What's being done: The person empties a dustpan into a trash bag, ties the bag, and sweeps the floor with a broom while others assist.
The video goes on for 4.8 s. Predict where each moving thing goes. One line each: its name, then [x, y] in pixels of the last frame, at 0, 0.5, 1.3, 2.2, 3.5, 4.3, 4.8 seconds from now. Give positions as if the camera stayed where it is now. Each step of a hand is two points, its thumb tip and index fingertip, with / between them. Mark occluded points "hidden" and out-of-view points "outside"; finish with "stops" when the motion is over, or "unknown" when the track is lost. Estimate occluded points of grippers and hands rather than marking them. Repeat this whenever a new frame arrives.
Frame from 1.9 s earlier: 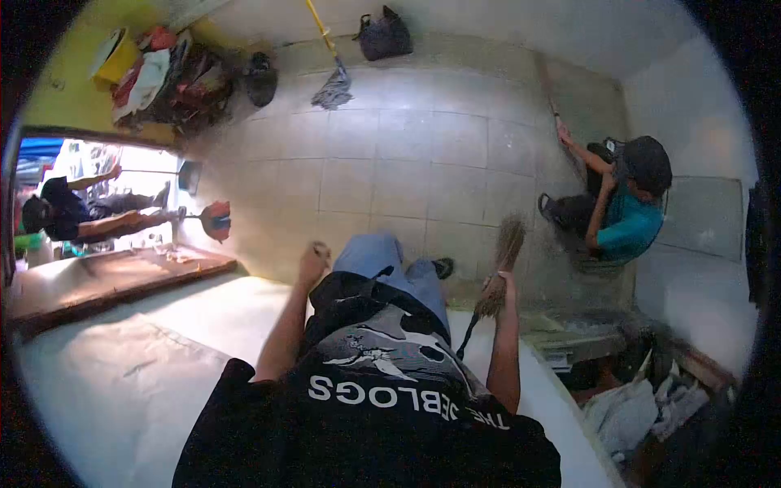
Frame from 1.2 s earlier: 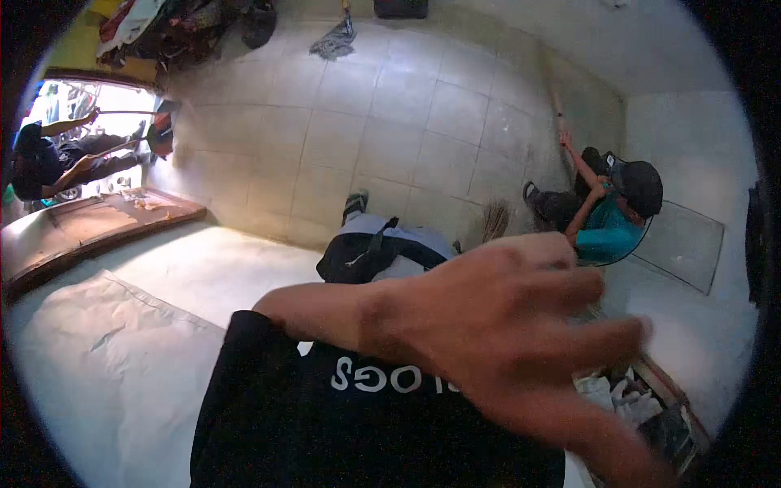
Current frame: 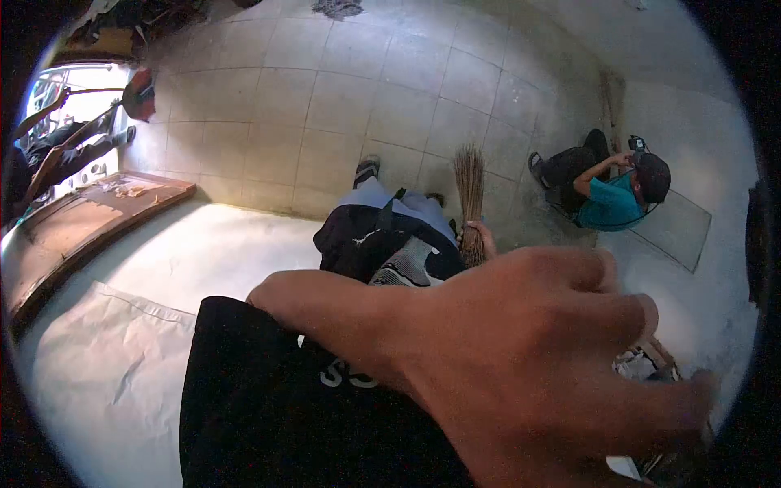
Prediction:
short brown stick broom: [471, 210] [471, 164] [460, 64] [310, 87] [299, 91] [445, 101] [357, 71]
left hand: [610, 442]/[676, 377] [468, 168]/[446, 149] [458, 94]/[450, 88] [317, 110]/[309, 112] [309, 112]/[302, 119] [428, 120]/[426, 122] [361, 97]/[359, 99]
right hand: [474, 212]/[466, 218] [461, 178]/[451, 184] [451, 75]/[457, 77] [304, 97]/[316, 90] [294, 105]/[306, 99] [434, 114]/[447, 118] [351, 85]/[365, 79]

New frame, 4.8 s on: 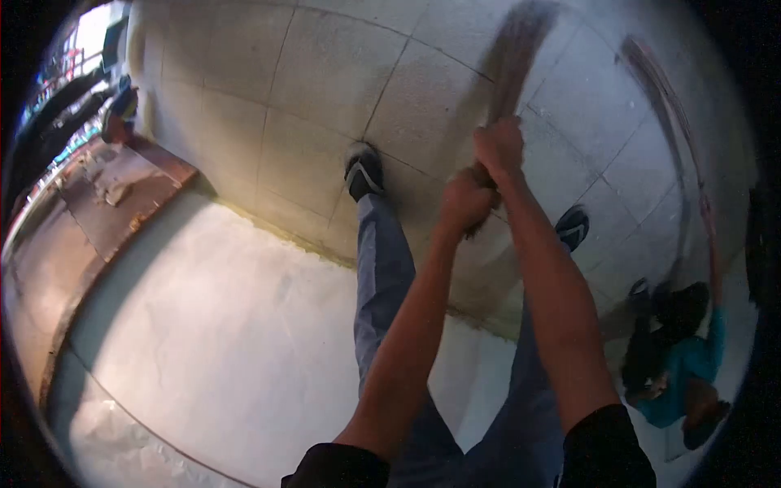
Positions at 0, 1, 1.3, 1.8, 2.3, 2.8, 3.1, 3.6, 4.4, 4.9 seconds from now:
short brown stick broom: [505, 98] [598, 233] [630, 235] [566, 120] [457, 58] [304, 63] [294, 77] [506, 225] [575, 228] [535, 172]
left hand: [494, 184]/[485, 173] [532, 332]/[524, 308] [570, 295]/[564, 273] [519, 172]/[513, 152] [422, 134]/[411, 124] [316, 116]/[306, 120] [324, 138]/[313, 144] [228, 417]/[153, 385] [540, 97]/[477, 40] [493, 265]/[475, 219]
right hand: [479, 126]/[514, 120] [550, 274]/[573, 271] [592, 246]/[600, 250] [536, 127]/[563, 137] [420, 87]/[461, 84] [297, 97]/[321, 75] [295, 115]/[316, 90] [495, 299]/[522, 269] [543, 288]/[561, 273] [499, 200]/[512, 194]

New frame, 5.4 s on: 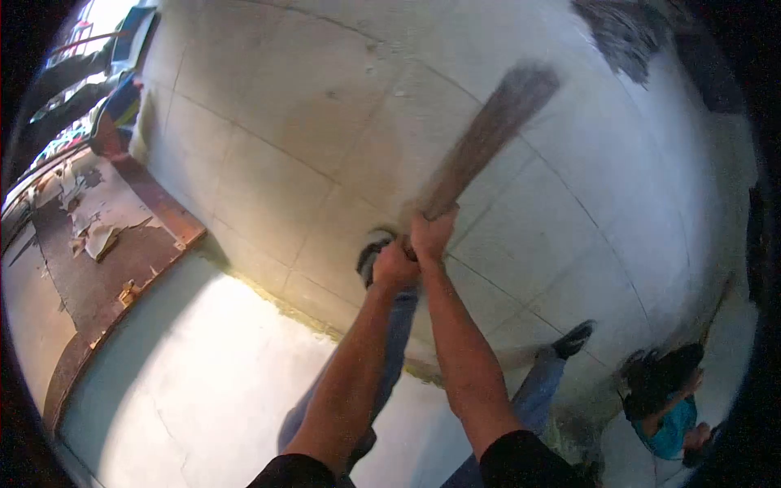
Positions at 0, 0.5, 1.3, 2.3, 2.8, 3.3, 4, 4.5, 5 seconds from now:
short brown stick broom: [466, 159] [259, 114] [603, 326] [480, 79] [279, 99] [569, 306] [628, 367] [632, 375] [675, 344]
left hand: [424, 252]/[405, 242] [269, 193]/[265, 201] [548, 390]/[534, 377] [449, 172]/[428, 163] [304, 169]/[303, 181] [538, 403]/[521, 379] [580, 422]/[571, 410] [595, 426]/[589, 413] [642, 389]/[639, 376]
right hand: [418, 203]/[446, 195] [249, 165]/[271, 151] [558, 358]/[594, 349] [424, 128]/[489, 96] [273, 149]/[297, 79] [527, 377]/[569, 346] [594, 405]/[616, 393] [603, 407]/[623, 394] [651, 369]/[671, 361]

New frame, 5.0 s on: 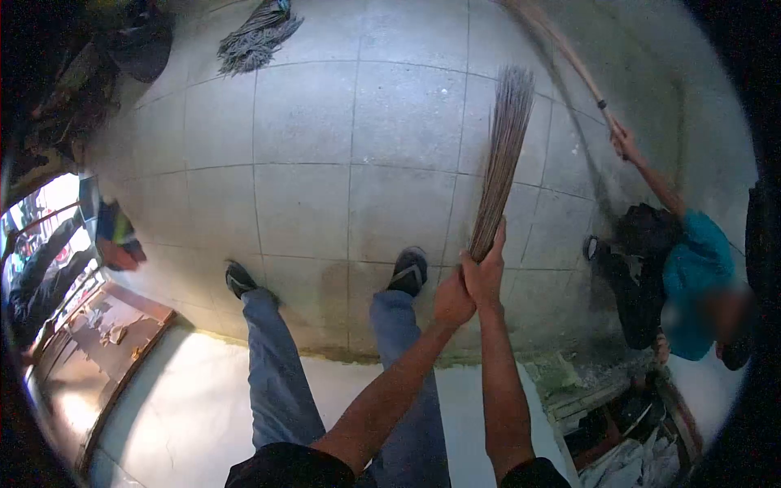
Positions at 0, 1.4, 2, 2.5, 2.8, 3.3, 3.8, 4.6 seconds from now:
short brown stick broom: [493, 195] [439, 154] [448, 130] [287, 176] [218, 215] [204, 235] [473, 200] [272, 224]
left hand: [481, 278]/[465, 264] [411, 264]/[394, 252] [454, 188]/[436, 186] [311, 222]/[304, 227] [240, 248]/[240, 253] [230, 281]/[227, 284] [436, 265]/[429, 255] [265, 287]/[258, 287]
right hand: [467, 247]/[504, 218] [403, 206]/[440, 197] [442, 155]/[455, 151] [287, 203]/[298, 189] [222, 235]/[230, 221] [208, 261]/[215, 247] [447, 222]/[457, 223] [259, 261]/[282, 250]

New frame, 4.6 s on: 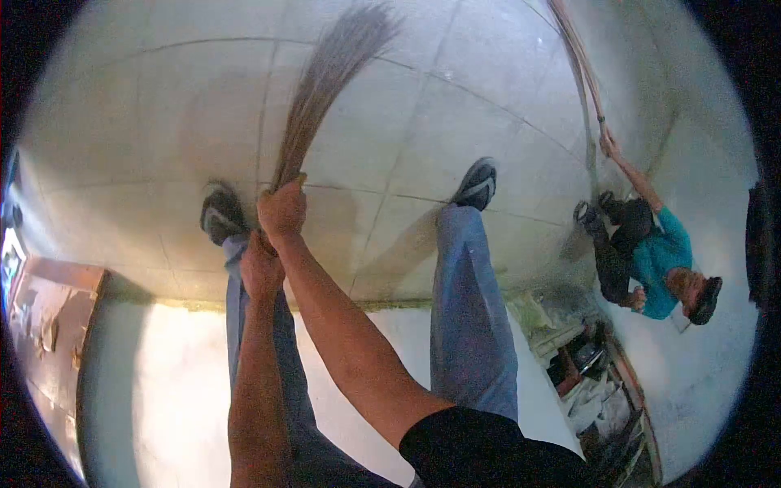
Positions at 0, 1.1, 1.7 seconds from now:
short brown stick broom: [300, 132] [611, 133] [534, 81]
left hand: [288, 236]/[268, 236] [593, 230]/[573, 221] [536, 150]/[515, 140]
right hand: [270, 192]/[309, 174] [587, 183]/[599, 169] [517, 103]/[533, 101]

